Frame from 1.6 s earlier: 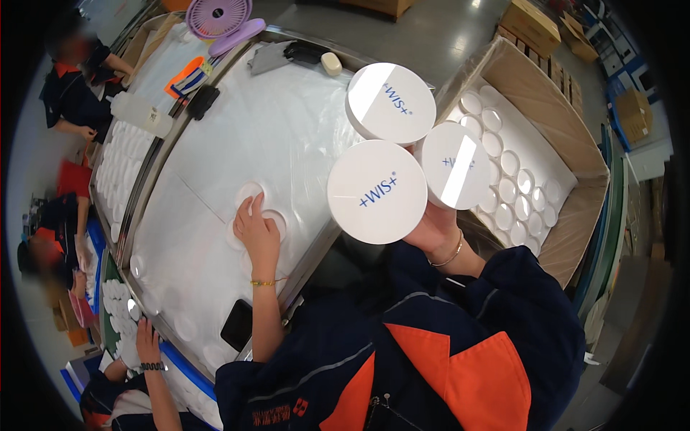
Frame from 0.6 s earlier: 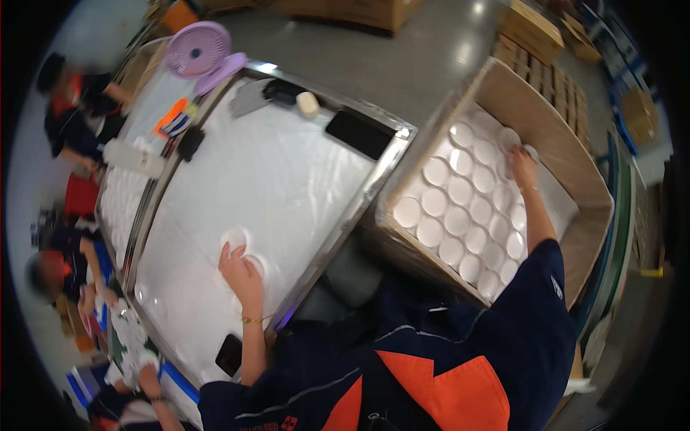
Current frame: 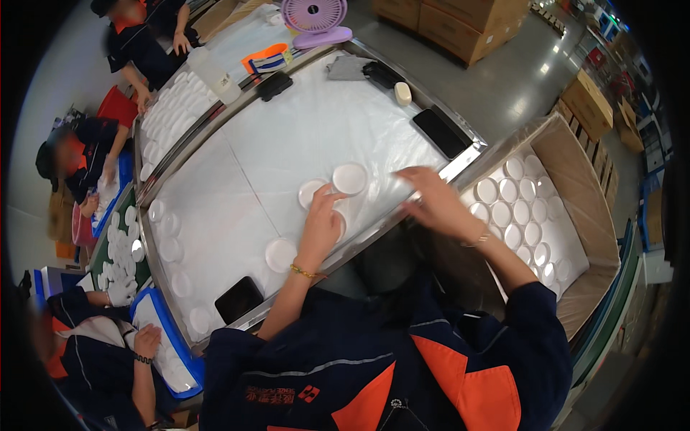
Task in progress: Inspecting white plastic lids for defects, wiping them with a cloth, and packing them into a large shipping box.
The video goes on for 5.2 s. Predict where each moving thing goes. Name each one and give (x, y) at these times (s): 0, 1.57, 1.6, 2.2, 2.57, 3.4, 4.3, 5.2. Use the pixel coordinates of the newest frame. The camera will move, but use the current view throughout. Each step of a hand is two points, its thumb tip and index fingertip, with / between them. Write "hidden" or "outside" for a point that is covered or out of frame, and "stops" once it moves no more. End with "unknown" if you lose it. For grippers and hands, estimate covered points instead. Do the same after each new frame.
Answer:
bunch of three white lids: (332, 198) (329, 212) (330, 208) (443, 189) (460, 195) (510, 205) (555, 238) (558, 236)
round white plastic lid: hidden hidden hidden hidden hidden (568, 270) (568, 270) (420, 228)
round white plastic lid: hidden hidden hidden (335, 213) (349, 212) stops
round white plastic lid: hidden hidden hidden (301, 174) (322, 169) stops
round white plastic lid: hidden hidden hidden (268, 212) (283, 203) stops
left hand: (333, 216)/(345, 197) (192, 246)/(179, 243) (193, 247)/(181, 244) (320, 213)/(318, 191) (333, 211)/(333, 190) (330, 209)/(331, 190) (329, 207)/(328, 190) (385, 214)/(405, 219)
right hand: (409, 208)/(401, 178) (341, 213)/(333, 205) (341, 212)/(332, 203) (477, 208)/(444, 180) (487, 216)/(455, 185) (522, 228)/(506, 200) (557, 239)/(559, 234) (460, 223)/(416, 203)

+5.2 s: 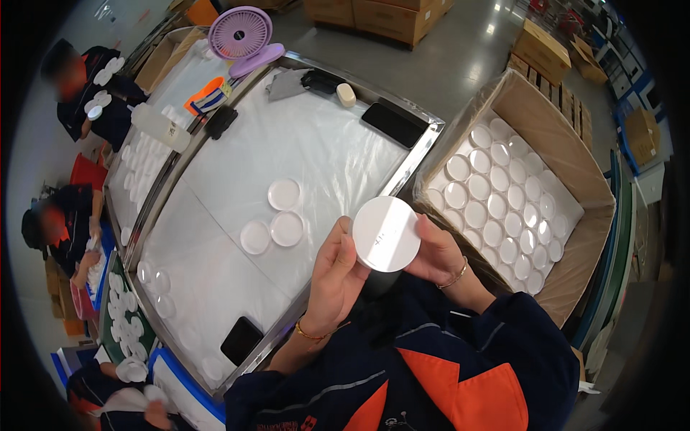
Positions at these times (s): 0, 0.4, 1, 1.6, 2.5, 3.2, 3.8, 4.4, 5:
round white plastic lid: (386, 234) (399, 248) (441, 214) (569, 201) (560, 198) stops
round white plastic lid: (286, 228) (286, 228) (286, 228) (278, 227) (513, 185) (560, 170) (572, 213) stops
left hand: (340, 234)/(366, 230) (350, 250)/(372, 252) (363, 240)/(366, 216) (287, 239)/(272, 222) (473, 193)/(477, 186) (382, 206)/(379, 185) (311, 237)/(309, 224) stops
right hand: (426, 218)/(375, 209) (445, 230)/(386, 218) (479, 213)/(452, 196) (563, 209)/(566, 206) (524, 197)/(485, 178) (559, 179)/(555, 182) (564, 218)/(564, 218) (489, 143)/(497, 136) (503, 159)/(512, 154)

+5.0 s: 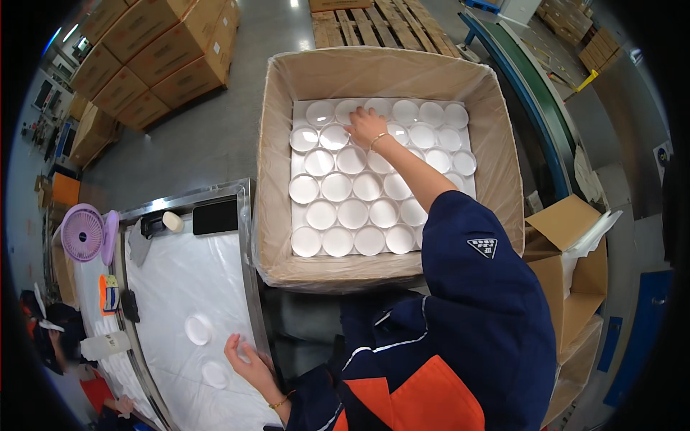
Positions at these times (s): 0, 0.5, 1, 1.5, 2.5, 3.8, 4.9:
large white divider sheet: hidden hidden hidden hidden hidden (613, 266) (502, 191)
left hand: (244, 346)/(237, 338) (243, 346)/(236, 336) (242, 344)/(236, 335) (245, 343)/(238, 335) (252, 304)/(234, 298) (249, 304)/(234, 299) (373, 187)/(369, 174)
right hand: (347, 131)/(352, 117) (344, 132)/(347, 117) (357, 129)/(366, 113) (431, 114)/(447, 107) (544, 175)/(554, 161) (595, 263)/(601, 264) (482, 168)/(489, 138)

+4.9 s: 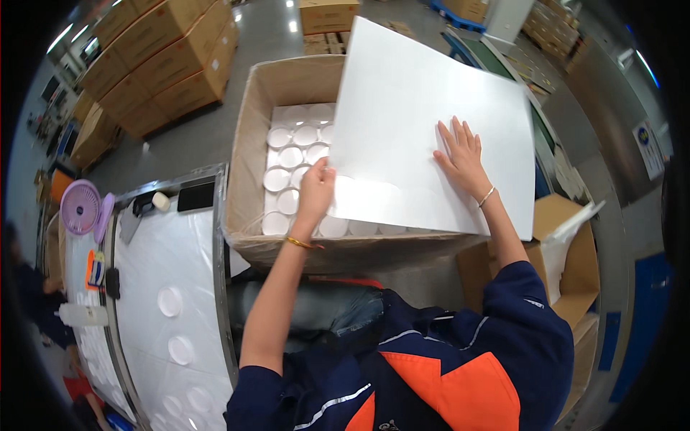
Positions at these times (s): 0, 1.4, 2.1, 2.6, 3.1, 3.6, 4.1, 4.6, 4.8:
large white divider sheet: (429, 140) (330, 162) (334, 161) (332, 166) (324, 161) stops
left hand: (333, 169)/(330, 160) (282, 211)/(284, 190) (319, 199)/(310, 182) (335, 227)/(331, 230) (334, 223)/(330, 226) (346, 229)/(337, 229) (331, 232)/(325, 225) outside unknown
right hand: (436, 150)/(441, 122) (288, 151)/(285, 128) (425, 213)/(420, 175) (394, 189)/(385, 162) (388, 192)/(382, 156) (393, 189)/(389, 152) (383, 193)/(374, 157) (364, 186)/(352, 154) (369, 188)/(349, 148)

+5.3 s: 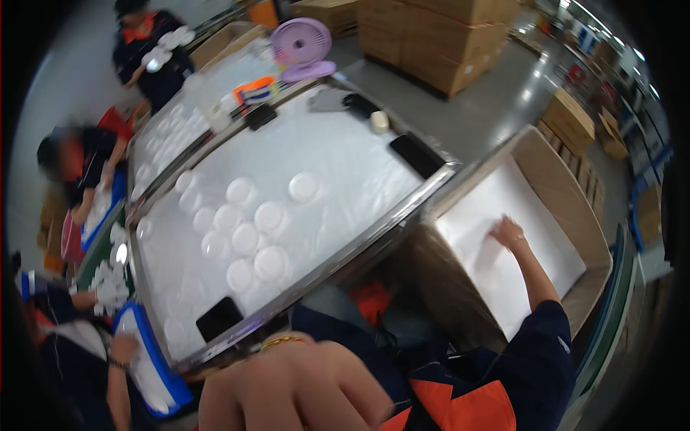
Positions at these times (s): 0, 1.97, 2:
round white plastic lid: (304, 187) (308, 209) (309, 208)
left hand: outside (257, 256)/(255, 242) (257, 257)/(255, 243)
right hand: (487, 238)/(499, 216) (305, 209)/(299, 197) (306, 209)/(300, 197)

